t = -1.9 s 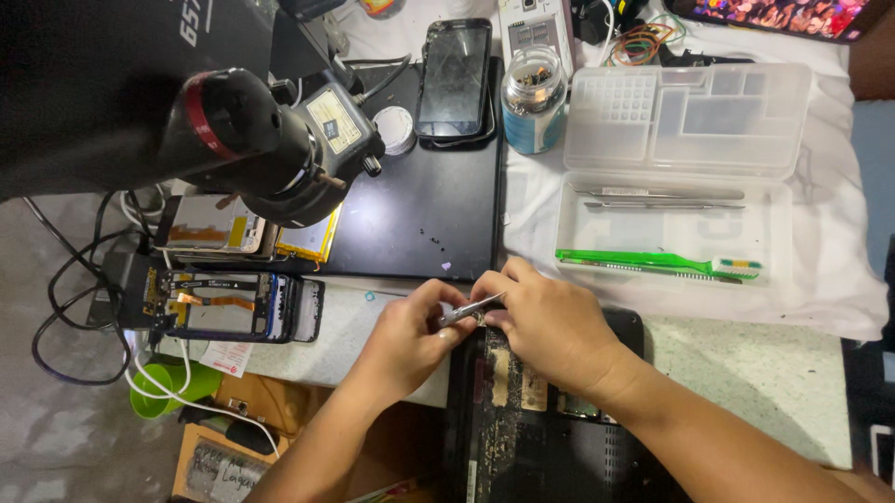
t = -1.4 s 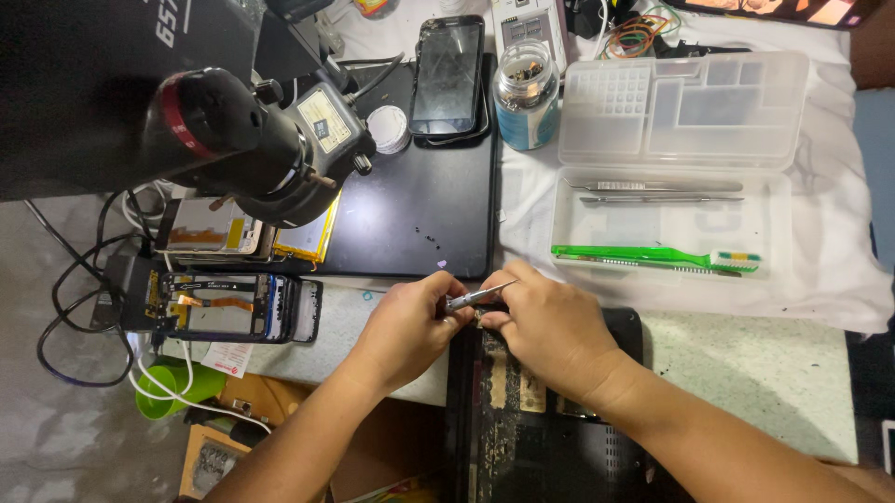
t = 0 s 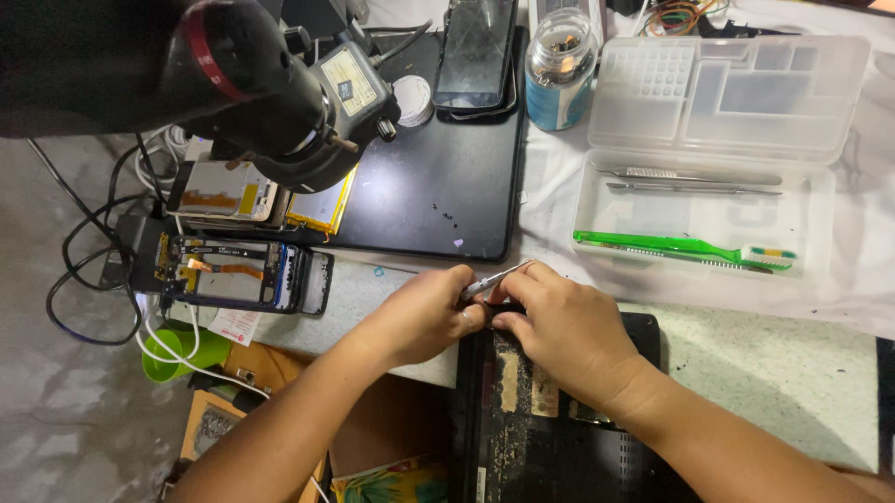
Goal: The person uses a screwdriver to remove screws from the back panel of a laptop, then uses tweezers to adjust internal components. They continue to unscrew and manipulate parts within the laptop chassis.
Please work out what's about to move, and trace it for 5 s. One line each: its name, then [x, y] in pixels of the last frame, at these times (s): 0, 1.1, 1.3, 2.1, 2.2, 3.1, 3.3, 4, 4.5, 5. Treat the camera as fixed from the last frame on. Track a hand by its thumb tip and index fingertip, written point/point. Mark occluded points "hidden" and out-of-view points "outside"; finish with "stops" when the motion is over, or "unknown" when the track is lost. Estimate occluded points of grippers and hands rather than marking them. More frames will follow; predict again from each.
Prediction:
small silver screwdriver: [478, 286] [411, 287] [436, 312] hidden hidden hidden hidden hidden [458, 311] [436, 335]
left hand: [485, 312]/[468, 300] [401, 298]/[414, 278] [405, 330]/[428, 303] [456, 353]/[454, 331] [445, 339]/[439, 321] [471, 356]/[455, 340] [462, 339]/[448, 328] [483, 338]/[476, 326] [449, 319]/[434, 318] [426, 334]/[425, 334]
right hand: [496, 320]/[497, 299] [503, 313]/[491, 294] [503, 313]/[490, 291] [504, 313]/[494, 292] [504, 313]/[494, 292] [509, 312]/[508, 298] [508, 314]/[500, 295] [516, 310]/[509, 297] [505, 313]/[497, 297] [505, 315]/[494, 292]

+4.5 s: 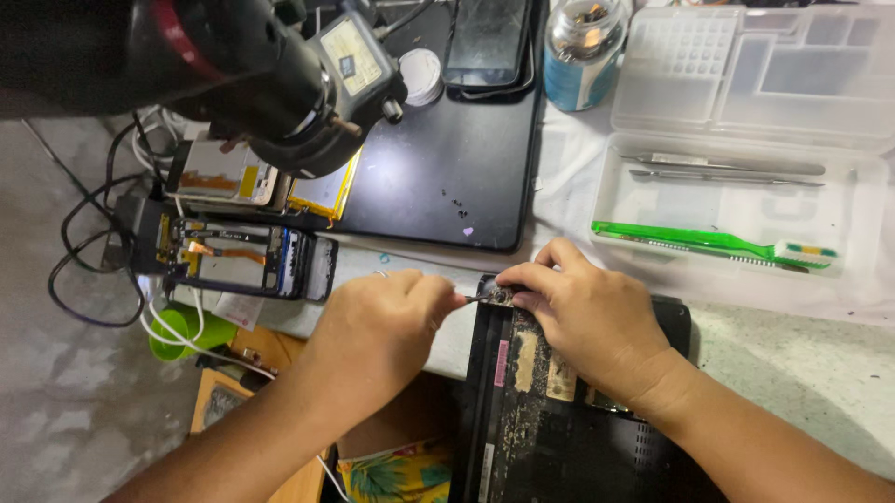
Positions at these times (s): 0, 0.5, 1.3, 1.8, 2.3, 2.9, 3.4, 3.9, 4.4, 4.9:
small silver screwdriver: [464, 299] [441, 322] [443, 303] [445, 291] [459, 327] [442, 303] [455, 297] [465, 292] [464, 314] hidden
left hand: [455, 307]/[439, 306] [430, 321]/[430, 321] [464, 359]/[457, 337] [441, 285]/[442, 280] [448, 371]/[449, 326] [440, 315]/[425, 313] [453, 353]/[448, 341] [438, 302]/[436, 300] [438, 352]/[442, 326] [459, 353]/[447, 340]

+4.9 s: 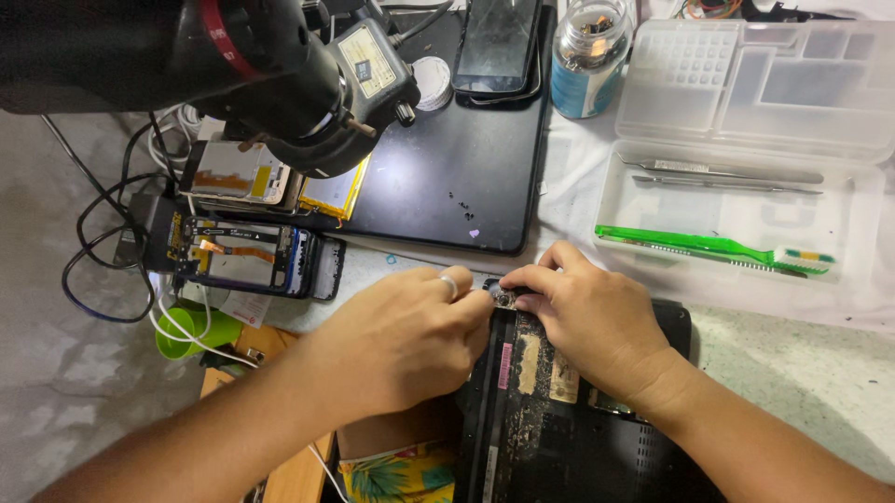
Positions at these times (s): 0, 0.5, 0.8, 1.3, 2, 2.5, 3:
left hand: [464, 350]/[452, 338] [480, 310]/[472, 308] [455, 302]/[449, 305] [462, 341]/[450, 327] [490, 331]/[474, 318] [473, 320]/[464, 310] [509, 322]/[516, 302]
right hand: [518, 303]/[511, 286] [521, 303]/[515, 284] [519, 304]/[514, 286] [520, 302]/[509, 280] [525, 299]/[520, 290] [521, 301]/[512, 283] [542, 296]/[525, 283]

